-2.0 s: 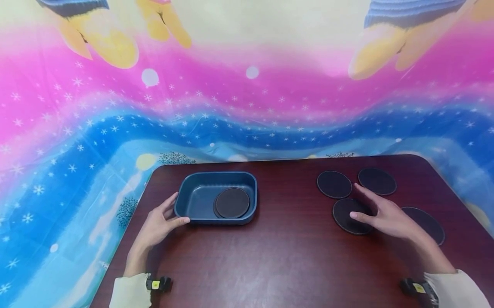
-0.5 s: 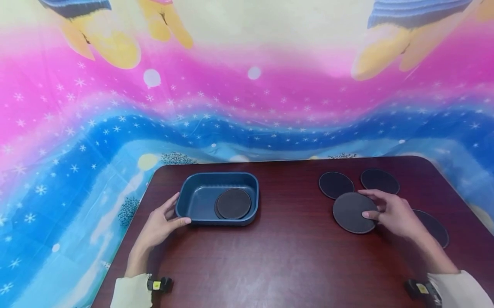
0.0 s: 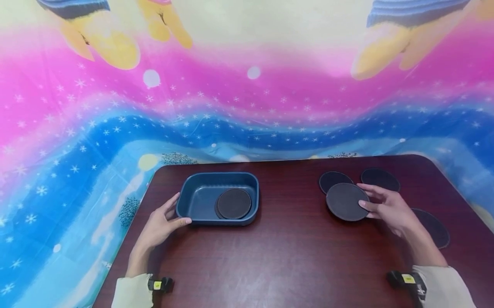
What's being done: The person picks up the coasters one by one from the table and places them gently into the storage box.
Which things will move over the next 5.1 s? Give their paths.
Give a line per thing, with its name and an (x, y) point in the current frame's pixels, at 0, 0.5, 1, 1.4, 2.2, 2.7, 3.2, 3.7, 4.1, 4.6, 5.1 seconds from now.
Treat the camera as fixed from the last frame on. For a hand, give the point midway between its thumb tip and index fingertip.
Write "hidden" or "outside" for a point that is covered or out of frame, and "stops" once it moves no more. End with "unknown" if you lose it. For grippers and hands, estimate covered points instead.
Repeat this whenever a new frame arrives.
dark round coaster: (347, 202) (345, 191) (334, 188) (327, 188) (310, 189) (300, 190) (291, 189) (282, 188) (274, 188) (264, 190) (256, 190)
right hand: (362, 193) (361, 183) (348, 180) (340, 179) (324, 181) (314, 181) (304, 181) (296, 180) (287, 180) (276, 180) (269, 181)

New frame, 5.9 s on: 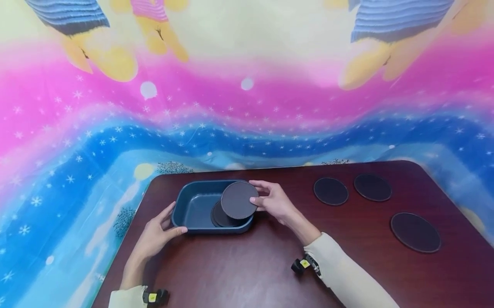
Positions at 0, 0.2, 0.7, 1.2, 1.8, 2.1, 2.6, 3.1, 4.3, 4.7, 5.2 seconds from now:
dark round coaster: (240, 199) (239, 200) (234, 202) (232, 204) (231, 206) (231, 206) (234, 207) stops
right hand: (252, 190) (250, 191) (245, 193) (241, 194) (238, 195) (238, 195) (238, 190) (271, 186) (334, 182) (335, 186) (334, 190)

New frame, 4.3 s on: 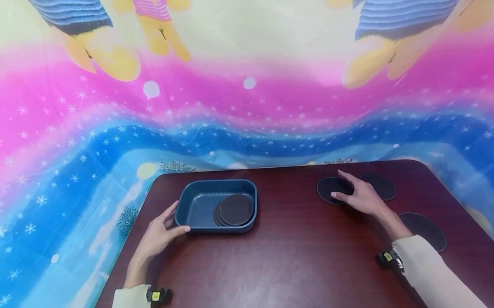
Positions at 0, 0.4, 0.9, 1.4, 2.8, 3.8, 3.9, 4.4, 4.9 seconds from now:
dark round coaster: (334, 190) (334, 190) (334, 193) (334, 193) (333, 191) (332, 188) (331, 188) (327, 187) (317, 187)

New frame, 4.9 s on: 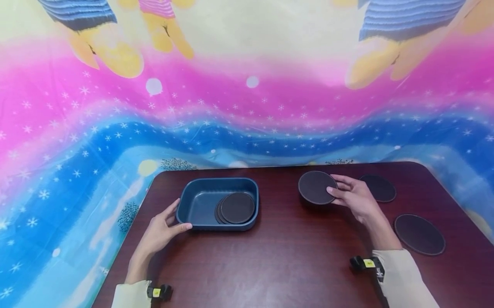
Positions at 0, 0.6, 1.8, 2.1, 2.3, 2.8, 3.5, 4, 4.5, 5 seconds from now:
dark round coaster: (318, 187) (305, 189) (286, 195) (282, 196) (279, 196) (271, 196) (262, 197) (255, 197) (248, 198) (245, 198)
right hand: (332, 182) (319, 183) (299, 188) (294, 188) (291, 189) (283, 189) (273, 189) (265, 189) (259, 189) (254, 189)

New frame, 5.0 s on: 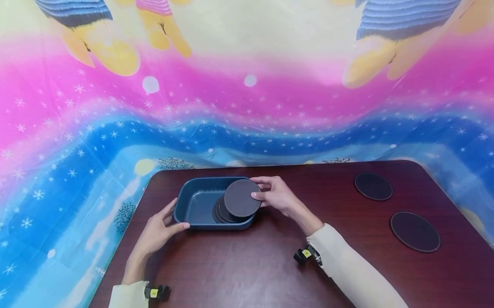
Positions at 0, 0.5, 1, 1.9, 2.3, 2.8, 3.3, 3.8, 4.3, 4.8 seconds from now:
dark round coaster: (243, 198) (240, 197) (236, 199) (233, 200) (234, 201) (238, 205) stops
right hand: (252, 188) (249, 188) (245, 189) (241, 191) (240, 191) (244, 185) (284, 189) (315, 196) (353, 203) (397, 209)

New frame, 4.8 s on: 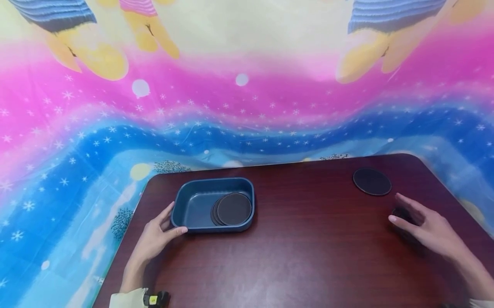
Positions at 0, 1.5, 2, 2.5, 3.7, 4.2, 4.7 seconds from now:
dark round coaster: (415, 224) (416, 224) (414, 221) (401, 215) (378, 199) (365, 197) (348, 192)
right hand: (396, 205) (422, 215) (422, 207) (413, 202) (390, 191) (377, 187) (360, 181)

